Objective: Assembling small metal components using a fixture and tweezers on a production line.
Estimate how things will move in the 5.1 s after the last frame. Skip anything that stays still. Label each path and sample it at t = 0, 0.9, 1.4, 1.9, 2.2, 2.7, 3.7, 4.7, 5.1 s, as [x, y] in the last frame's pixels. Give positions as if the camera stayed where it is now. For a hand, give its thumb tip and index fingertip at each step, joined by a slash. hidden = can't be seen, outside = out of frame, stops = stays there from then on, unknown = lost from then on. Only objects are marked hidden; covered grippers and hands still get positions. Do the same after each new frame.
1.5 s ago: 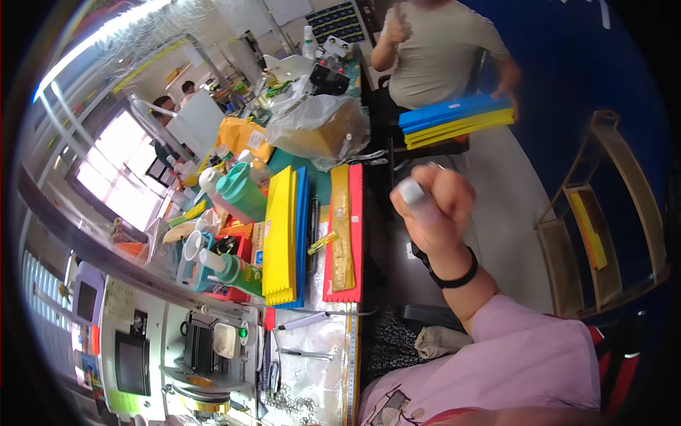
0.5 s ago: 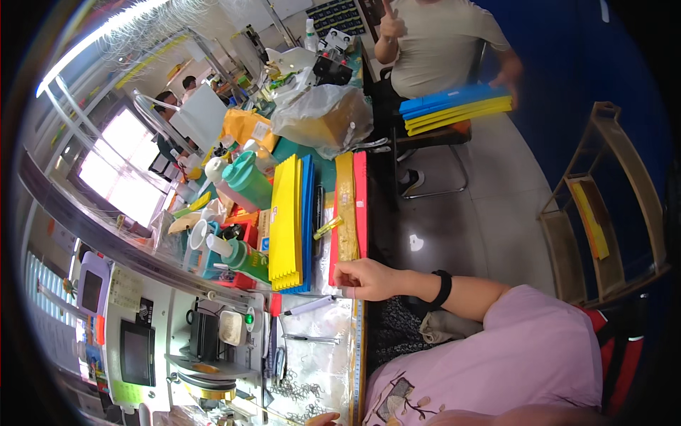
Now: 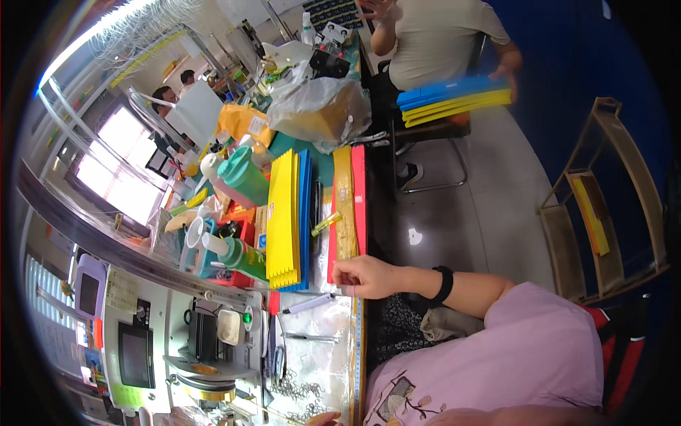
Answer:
left hand: [341, 423]/[332, 415] outside unknown

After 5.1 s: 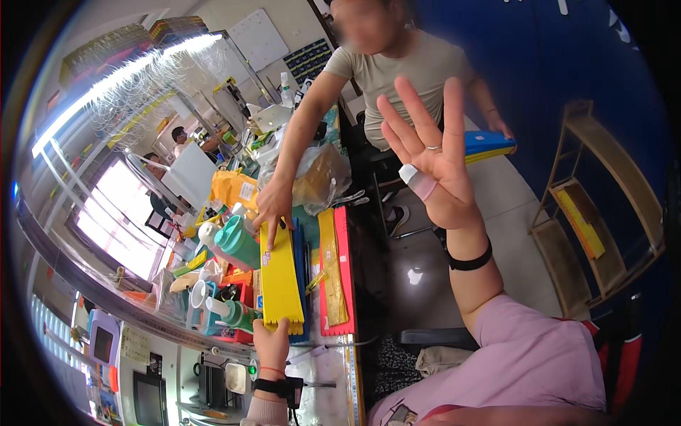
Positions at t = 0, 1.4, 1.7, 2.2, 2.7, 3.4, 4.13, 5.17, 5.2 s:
left hand: [283, 320]/[272, 323] [284, 322]/[273, 326] [281, 322]/[270, 326] [272, 329]/[261, 333] [271, 350]/[249, 342] [256, 375]/[239, 367] [297, 373]/[288, 351] outside outside
right hand: [403, 176]/[446, 76] [467, 162]/[387, 119] [461, 177]/[380, 127] [429, 246]/[342, 191] [402, 280]/[327, 225] [393, 309]/[317, 256] unknown

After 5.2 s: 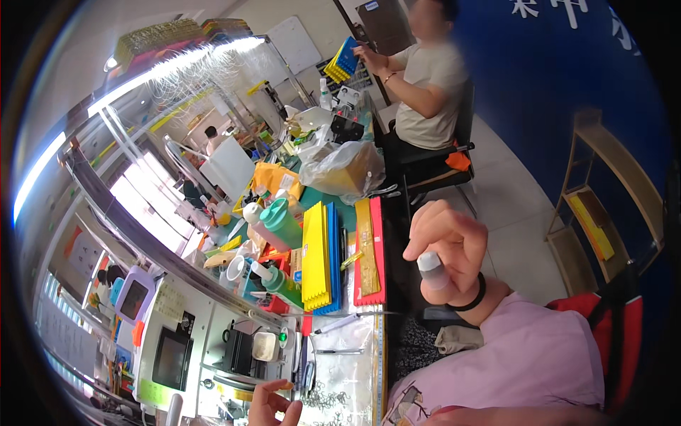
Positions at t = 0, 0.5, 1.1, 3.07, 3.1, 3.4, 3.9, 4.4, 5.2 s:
left hand: [295, 404]/[286, 385] [316, 392]/[311, 372] [321, 392]/[316, 373] outside outside outside outside outside outside
right hand: [423, 265]/[446, 210] [445, 249]/[444, 222] [456, 237]/[449, 221] [309, 405]/[273, 394] [309, 415]/[274, 406] outside outside outside outside

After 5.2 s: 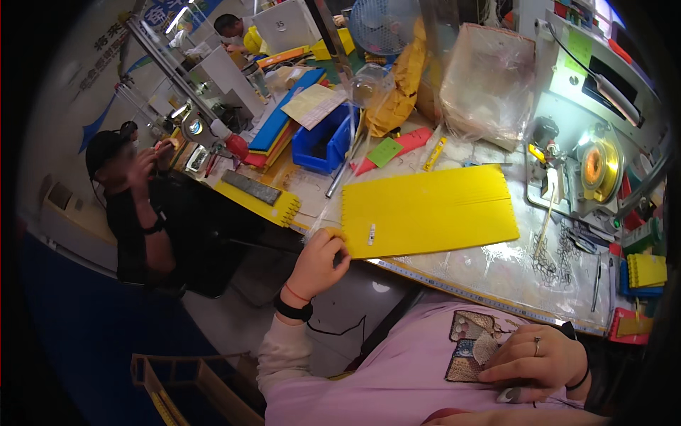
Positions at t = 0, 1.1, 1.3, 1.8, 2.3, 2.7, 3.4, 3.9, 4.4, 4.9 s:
left hand: [346, 257]/[341, 252] [524, 269]/[525, 256] [523, 281]/[527, 276] [526, 288]/[529, 284] [539, 297]/[549, 244] [557, 286]/[566, 256] [564, 290]/[577, 279] [537, 238]/[552, 222] [540, 255]/[553, 242] [556, 269]/[571, 258]
right hand: [501, 392]/[483, 375] [536, 279]/[542, 267] [534, 282]/[543, 271] [544, 292]/[558, 283] unknown

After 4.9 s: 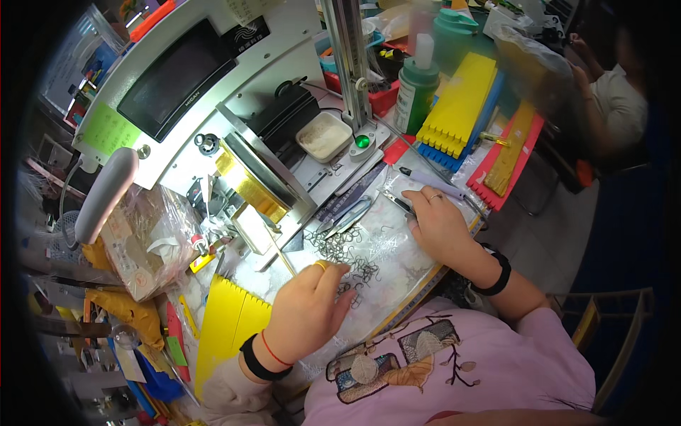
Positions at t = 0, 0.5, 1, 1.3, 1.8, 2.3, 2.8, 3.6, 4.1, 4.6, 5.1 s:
metal tweezers: [400, 203] [363, 292] [418, 193] [433, 201] stops
left hand: [345, 295]/[345, 271] [349, 284]/[345, 286] [329, 268]/[324, 250] [363, 269]/[364, 239] [377, 230]/[378, 224] [326, 260]/[286, 230] [183, 246]/[181, 247] [216, 276]/[194, 251] [222, 274]/[203, 265] [219, 257]/[199, 225] [223, 283]/[197, 270]
right hand: [413, 221]/[408, 197] [380, 291]/[361, 321] [434, 202]/[427, 176] [416, 249]/[395, 229] [408, 246]/[394, 231] [372, 245]/[367, 237] [238, 258]/[233, 250] [226, 224]/[229, 222] [225, 224]/[227, 224] [227, 222]/[229, 223] [220, 234]/[222, 228]

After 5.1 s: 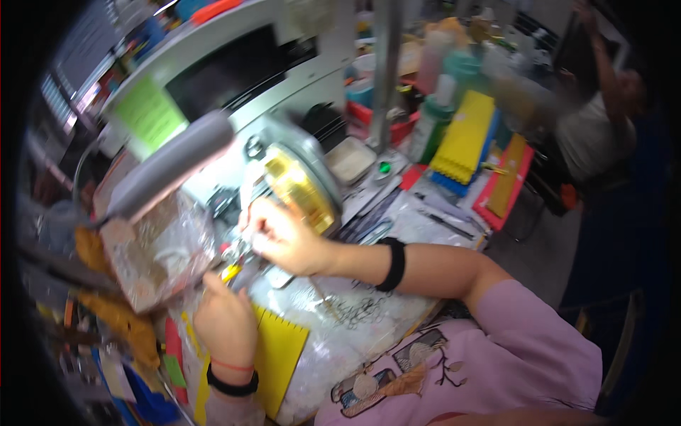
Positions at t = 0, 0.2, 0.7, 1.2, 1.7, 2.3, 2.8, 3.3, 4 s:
narrow yellow notched board with sticker: [464, 133] [464, 133] [464, 133] [473, 128] [513, 130] [517, 156] [517, 166] [516, 155] [560, 126]
stack of yellow and blue notched boards: [479, 146] [479, 146] [479, 146] [476, 147] [521, 150] [529, 175] [535, 182] [545, 169] [577, 206]
left hand: [240, 293]/[214, 277] [241, 288]/[218, 274] [424, 312]/[422, 262] [453, 185]/[433, 149] [492, 190]/[479, 139] [502, 200]/[488, 152] [492, 207]/[495, 148] [497, 208]/[500, 145] [554, 100]/[549, 106]
right hand: [249, 239]/[253, 234] [249, 232]/[254, 226] [607, 137]/[615, 118] [486, 110]/[492, 117] [507, 110]/[531, 117] unknown

